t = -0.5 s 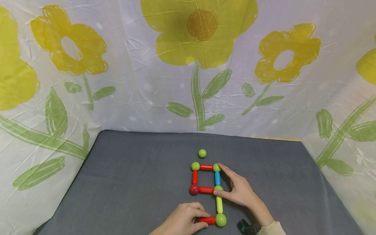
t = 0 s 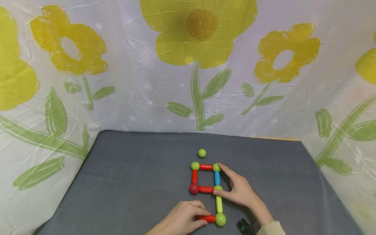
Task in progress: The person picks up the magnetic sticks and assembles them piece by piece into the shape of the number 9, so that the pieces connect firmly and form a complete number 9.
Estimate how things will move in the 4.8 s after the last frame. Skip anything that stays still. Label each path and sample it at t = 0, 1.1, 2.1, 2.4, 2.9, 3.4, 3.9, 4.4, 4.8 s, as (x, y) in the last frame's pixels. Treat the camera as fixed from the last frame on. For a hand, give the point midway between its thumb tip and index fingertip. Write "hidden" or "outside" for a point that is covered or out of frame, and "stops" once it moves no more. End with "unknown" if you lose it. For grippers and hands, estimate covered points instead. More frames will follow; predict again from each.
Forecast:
green magnetic ball: (202, 153) (202, 153) (203, 154) (201, 154) (194, 159) (185, 187) (185, 198) (191, 216) (192, 217)
left hand: (205, 218) (187, 157) (201, 152) (200, 153) (191, 158) (183, 184) (184, 196) (189, 212) (192, 215)

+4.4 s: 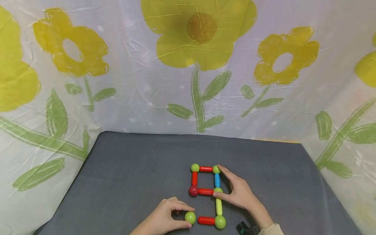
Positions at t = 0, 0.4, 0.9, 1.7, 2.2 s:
right hand: (210, 177) (210, 177) (214, 175) (204, 221) (203, 221)

